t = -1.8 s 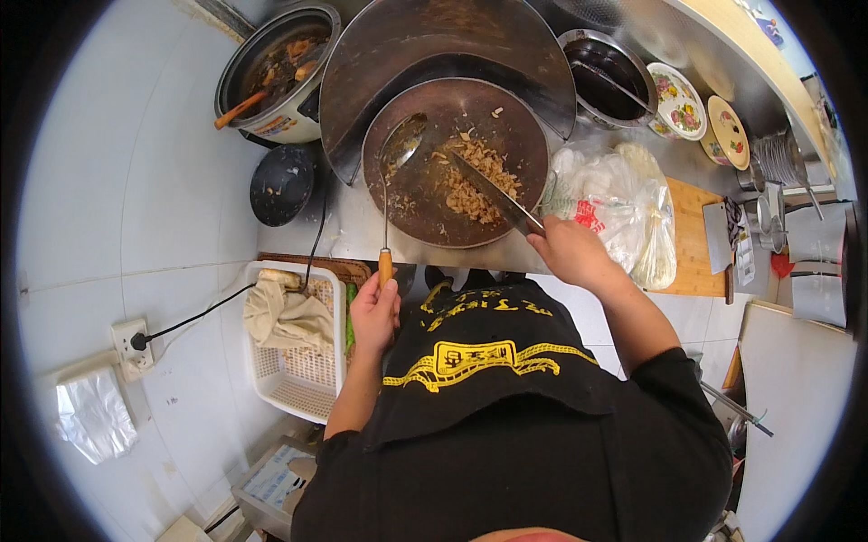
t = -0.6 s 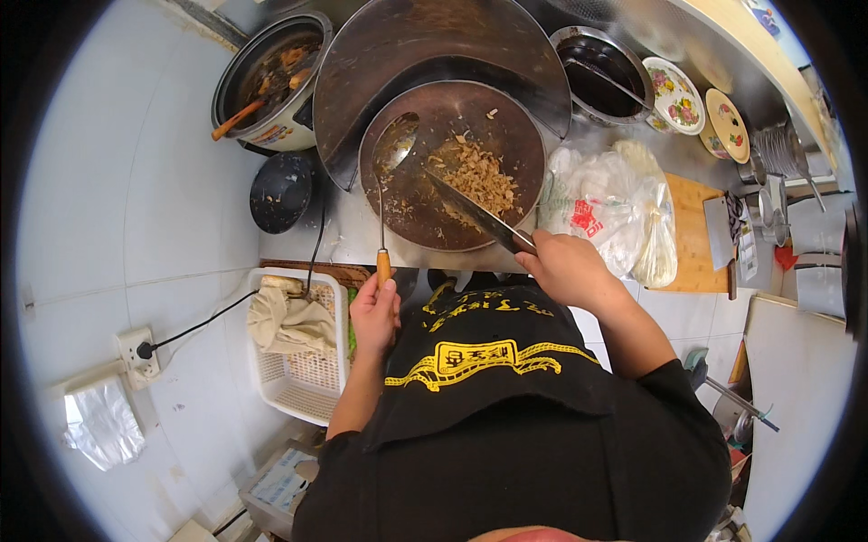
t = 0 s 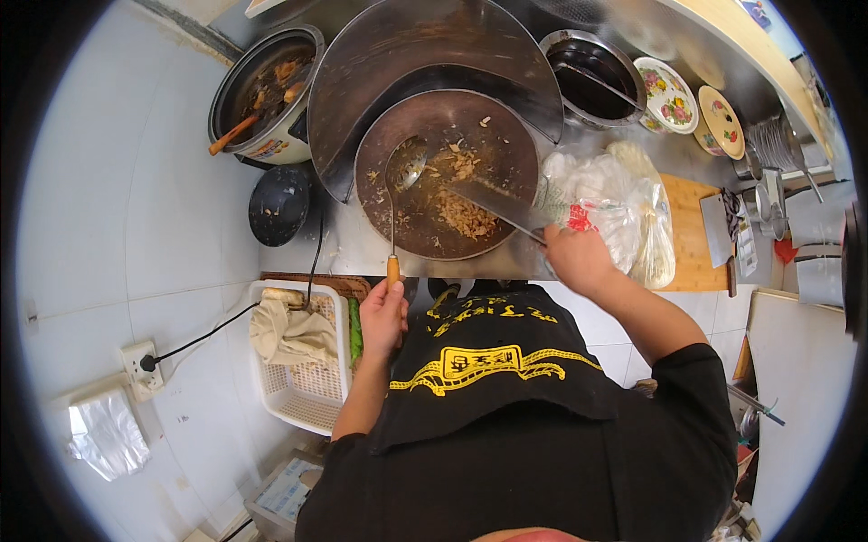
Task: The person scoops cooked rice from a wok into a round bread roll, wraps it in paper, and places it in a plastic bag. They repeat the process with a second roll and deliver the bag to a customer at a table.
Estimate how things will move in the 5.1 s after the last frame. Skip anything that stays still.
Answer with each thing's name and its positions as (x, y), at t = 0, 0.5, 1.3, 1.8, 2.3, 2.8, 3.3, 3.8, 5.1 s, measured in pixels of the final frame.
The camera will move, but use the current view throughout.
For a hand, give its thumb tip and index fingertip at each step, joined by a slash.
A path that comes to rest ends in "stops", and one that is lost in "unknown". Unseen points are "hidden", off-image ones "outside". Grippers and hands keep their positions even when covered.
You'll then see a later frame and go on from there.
slotted ladle with wooden handle: (392, 210) (441, 219) (430, 222) (408, 216) (385, 206) (377, 208) (373, 203) (377, 196) (383, 197)
steel cleaver: (499, 205) (519, 218) (515, 200) (502, 187) (497, 187) (486, 203) (492, 213) (472, 208) (510, 135)
left hand: (398, 282)/(405, 278) (424, 282)/(436, 280) (418, 313)/(411, 296) (401, 305)/(404, 294) (394, 290)/(399, 280) (389, 284)/(396, 278) (381, 283)/(391, 284) (381, 278)/(390, 270) (378, 265)/(366, 253)
right hand: (546, 249)/(560, 244) (542, 252)/(540, 270) (549, 234)/(564, 234) (539, 242)/(553, 243) (537, 243)/(552, 241) (526, 249)/(544, 243) (524, 258)/(539, 256) (515, 260)/(531, 256) (525, 201)/(538, 196)

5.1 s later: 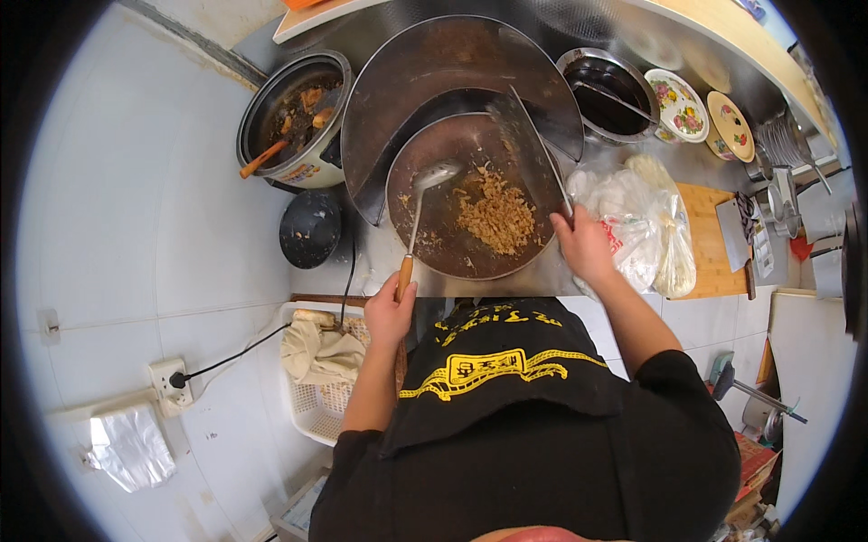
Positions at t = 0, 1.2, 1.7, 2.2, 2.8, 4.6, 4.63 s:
steel cleaver: (534, 156) (547, 199) stops
oven drawer rack with wooden handle: hidden outside outside outside outside (560, 540) (560, 539)
left hand: (412, 286)/(399, 275) (521, 481)/(524, 474) outside outside (612, 533)/(613, 533) stops
right hand: (552, 220)/(564, 214) (502, 412)/(525, 399) (559, 480)/(562, 469) (556, 516)/(554, 507) outside outside outside

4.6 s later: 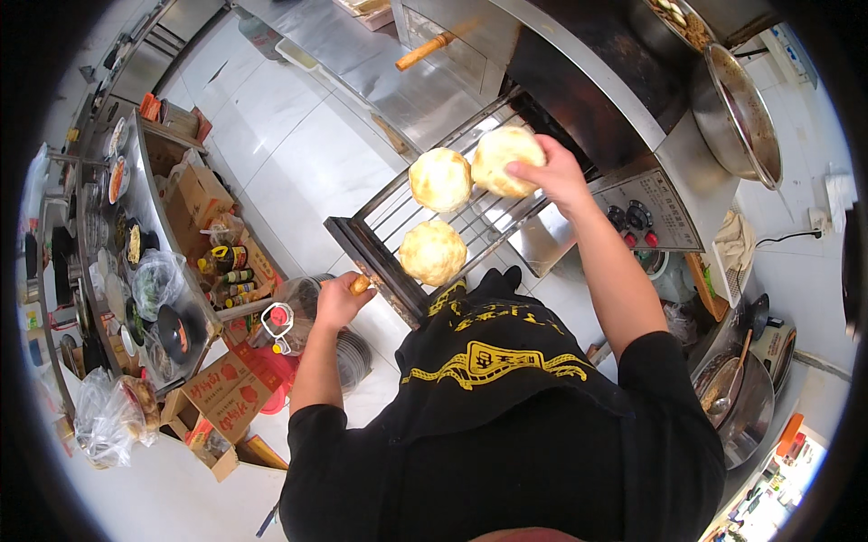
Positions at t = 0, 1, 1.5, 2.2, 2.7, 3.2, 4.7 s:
round golden bread roll: (509, 161) (624, 302) (704, 358) (656, 331) (400, 255) (268, 131) (283, 3)
oven drawer rack with wooden handle: (427, 220) (553, 143) (534, 141) stops
left hand: (374, 292)/(361, 287) (552, 159)/(553, 142) (699, 324)/(695, 328) (652, 318)/(651, 303) (385, 250)/(389, 226) (254, 128)/(266, 121) outside
right hand: (508, 170)/(518, 147) (643, 312)/(632, 280) (691, 379)/(714, 367) (685, 332)/(669, 327) (445, 223)/(424, 233) (292, 102)/(273, 121) (284, 4)/(300, 5)

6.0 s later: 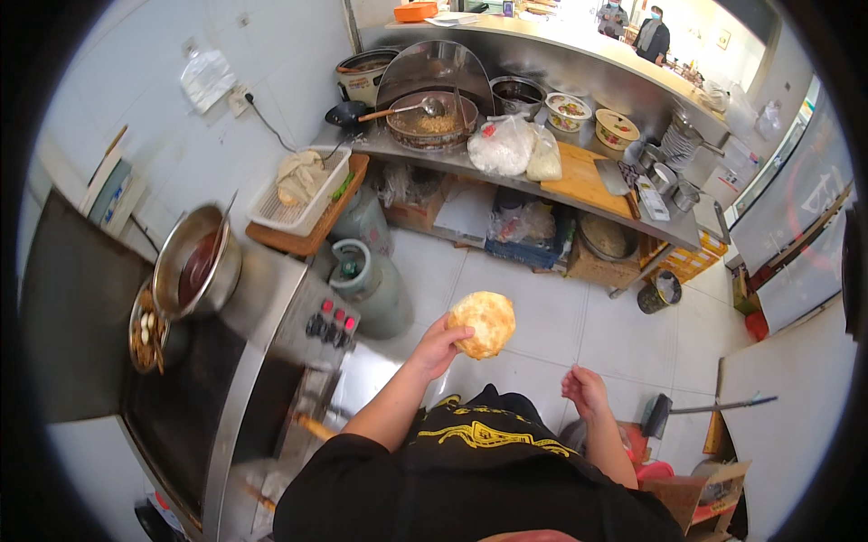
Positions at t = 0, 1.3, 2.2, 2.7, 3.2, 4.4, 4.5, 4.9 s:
steel cleaver: (460, 115) (434, 114) (457, 105) (455, 106) (448, 116) (434, 137) (435, 133) (438, 112)
round golden bread roll: (481, 325) (375, 122) (423, 131) (426, 132) (425, 131) (425, 129) (427, 129) (417, 127)
left hand: (467, 329)/(473, 314) (364, 125)/(368, 127) (409, 118)/(407, 123) (434, 132)/(431, 123) (432, 128)/(428, 122) (424, 122)/(417, 118) (420, 130)/(416, 120) (414, 121)/(411, 121)
right hand: (574, 365)/(569, 375) (462, 129)/(475, 135) (464, 130)/(463, 141) (452, 132)/(448, 143) (444, 144)/(439, 154) (443, 158)/(448, 168) (443, 155)/(451, 164) (454, 133)/(456, 143)

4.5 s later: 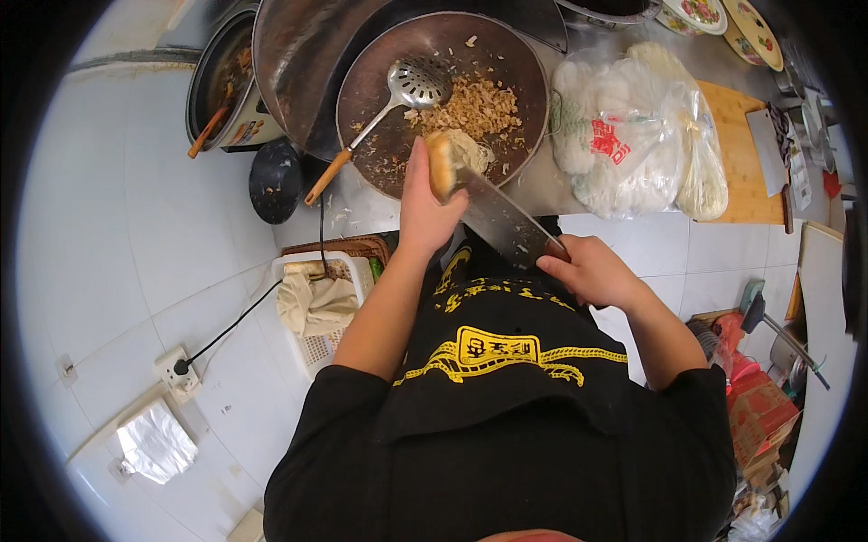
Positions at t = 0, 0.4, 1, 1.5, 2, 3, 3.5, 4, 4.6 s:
steel cleaver: (505, 222) (492, 180) (518, 120) (566, 135) (500, 157) (500, 158) (507, 156) (486, 150) (479, 162)
round golden bread roll: (454, 161) (430, 163) (427, 159) (434, 151) (429, 147) (428, 149) (420, 153) (412, 156) (411, 155)
pile of chopped brown filling: (477, 108) (477, 108) (460, 114) (474, 116) (448, 136) (437, 145) (433, 149) (425, 157) (418, 161)
left hand: (443, 175)/(412, 141) (417, 159)/(401, 142) (462, 176)/(441, 133) (465, 175)/(444, 130) (436, 150)/(411, 125) (442, 168)/(421, 135) (387, 157)/(379, 144) stops
right hand: (543, 259)/(562, 268) (549, 207)/(563, 232) (585, 150)/(603, 141) (606, 174)/(616, 197) (551, 181)/(562, 204) (554, 193)/(564, 215) (572, 187)/(581, 211) (539, 187)/(557, 206) (528, 189)/(547, 209)

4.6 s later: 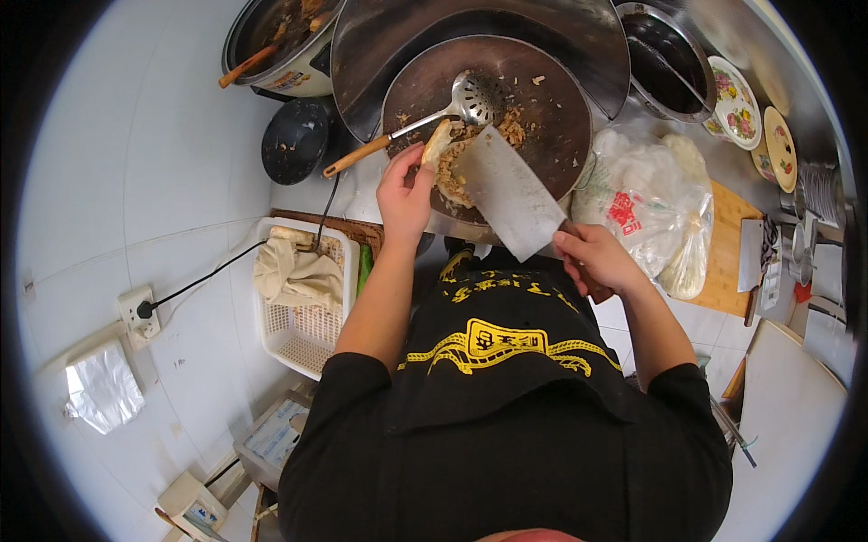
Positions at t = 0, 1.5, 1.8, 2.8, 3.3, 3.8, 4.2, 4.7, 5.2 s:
steel cleaver: (513, 195) (587, 213) (543, 209) (548, 234) (544, 229) (543, 216) (562, 93) (561, 131) (561, 131)
round golden bread roll: (450, 165) (466, 167) (468, 165) (472, 166) (470, 165) (468, 166) (469, 167) (471, 171) (466, 174)
pile of chopped brown filling: (456, 173) (478, 169) (482, 169) hidden hidden hidden hidden hidden hidden
left hand: (426, 165)/(423, 147) (438, 165)/(427, 144) (452, 168)/(442, 144) (477, 195)/(471, 165) (481, 195)/(478, 167) (481, 197)/(480, 167) (484, 199)/(480, 170) (473, 198)/(462, 195) (431, 213)/(423, 208)
right hand: (549, 233)/(558, 254) (611, 259)/(610, 281) (571, 254)/(571, 273) (582, 281)/(583, 303) (581, 276)/(581, 297) (573, 263)/(573, 285) (567, 174)/(585, 179) unknown

